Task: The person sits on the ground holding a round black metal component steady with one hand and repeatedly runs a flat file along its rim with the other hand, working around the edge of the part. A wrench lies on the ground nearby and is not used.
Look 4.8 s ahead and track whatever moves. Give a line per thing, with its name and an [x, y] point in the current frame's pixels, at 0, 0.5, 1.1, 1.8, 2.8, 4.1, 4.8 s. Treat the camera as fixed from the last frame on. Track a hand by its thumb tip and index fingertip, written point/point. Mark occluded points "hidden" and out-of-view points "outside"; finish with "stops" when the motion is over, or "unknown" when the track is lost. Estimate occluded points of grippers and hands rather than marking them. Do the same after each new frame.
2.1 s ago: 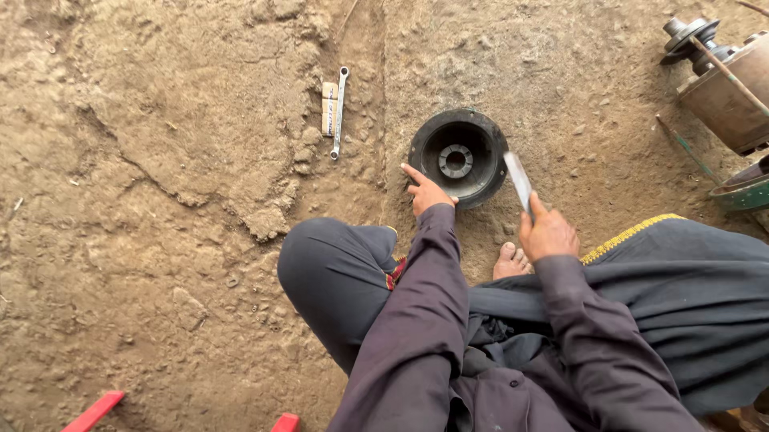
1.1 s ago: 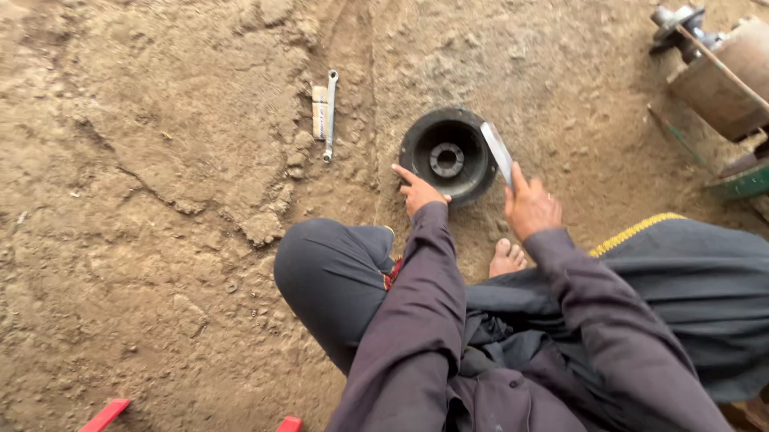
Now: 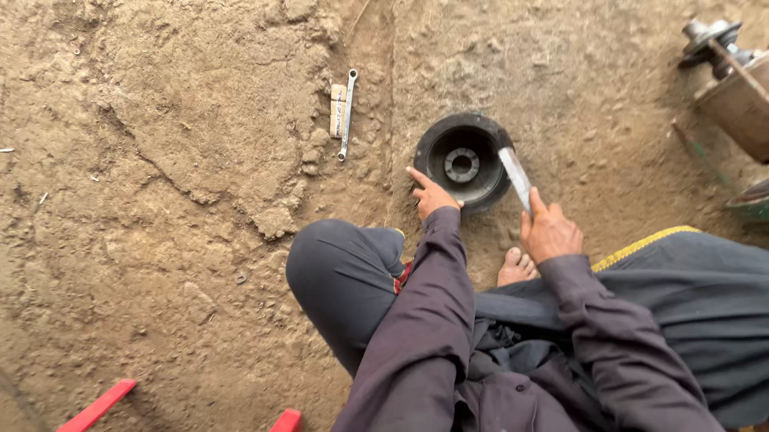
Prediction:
flat metal file with green handle: [520, 182] [514, 162] [514, 160] [515, 163] [523, 195] [519, 194] [516, 173]
right hand: [521, 207]/[530, 180] [520, 197]/[528, 173] [520, 196]/[529, 173] [518, 197]/[528, 173] [522, 223]/[534, 199] [518, 219]/[529, 192] [519, 206]/[529, 183]

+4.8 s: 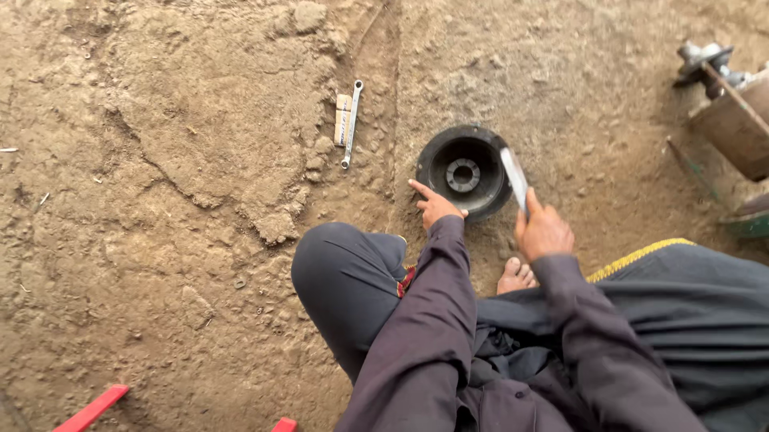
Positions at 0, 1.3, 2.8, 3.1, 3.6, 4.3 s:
flat metal file with green handle: [518, 184] [528, 192] [539, 196] [531, 207] [529, 205] [525, 193]
right hand: [521, 216]/[530, 194] [529, 226]/[540, 204] [539, 219]/[541, 210] [533, 240]/[547, 212] [529, 229]/[541, 212] [527, 221]/[538, 203]

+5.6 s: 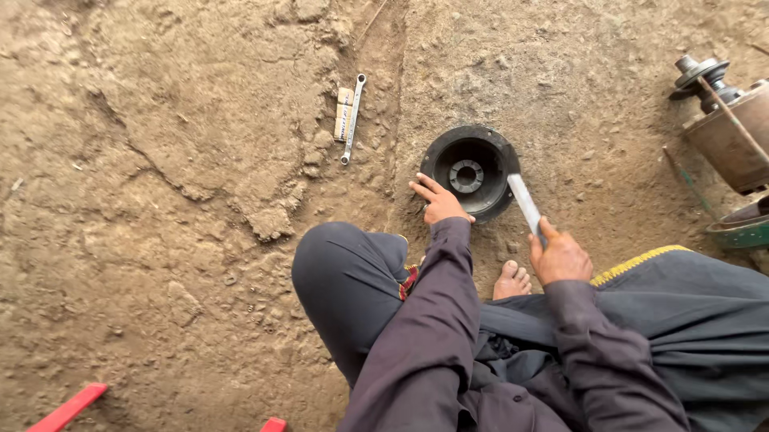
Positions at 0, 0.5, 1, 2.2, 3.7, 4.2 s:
flat metal file with green handle: [527, 208] [530, 189] [526, 193] [522, 185] [591, 194] [534, 236]
left hand: [474, 217]/[413, 174] [474, 218]/[414, 174] [475, 218]/[414, 174] [474, 216]/[414, 173] [464, 207]/[407, 202] [466, 210]/[414, 203]
right hand: [530, 228]/[540, 212] [534, 223]/[546, 209] [528, 216]/[538, 201] [526, 211]/[535, 192] [583, 235]/[600, 211] [540, 263]/[550, 241]

